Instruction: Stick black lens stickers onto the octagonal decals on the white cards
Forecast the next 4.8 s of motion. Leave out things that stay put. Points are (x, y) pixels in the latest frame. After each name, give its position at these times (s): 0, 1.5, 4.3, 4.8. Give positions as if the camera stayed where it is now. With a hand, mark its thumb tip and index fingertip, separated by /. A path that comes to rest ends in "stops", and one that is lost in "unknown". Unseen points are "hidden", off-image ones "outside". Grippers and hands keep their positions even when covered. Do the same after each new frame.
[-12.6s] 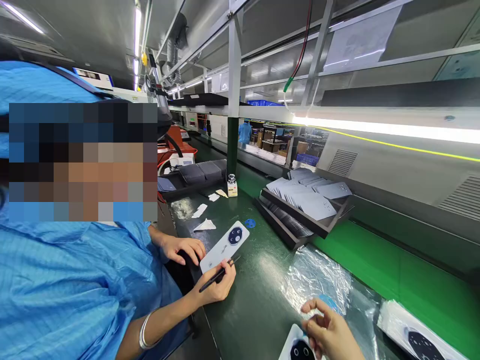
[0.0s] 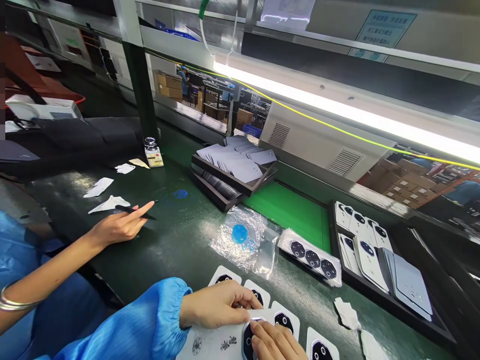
left hand: (250, 317)/(260, 312) (250, 318)/(267, 322) unknown

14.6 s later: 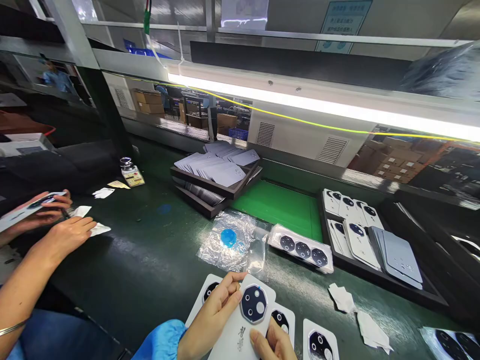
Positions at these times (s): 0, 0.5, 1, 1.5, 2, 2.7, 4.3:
white card with octagonal decal and black lettering: (241, 330) (241, 330) (245, 341) (247, 351) (248, 351) (246, 357) (252, 344)
left hand: (246, 286)/(250, 278) (247, 286)/(249, 282) (256, 314)/(264, 289) (260, 327)/(270, 301) (264, 326)/(273, 301) (259, 332)/(269, 305) (259, 308)/(262, 302)

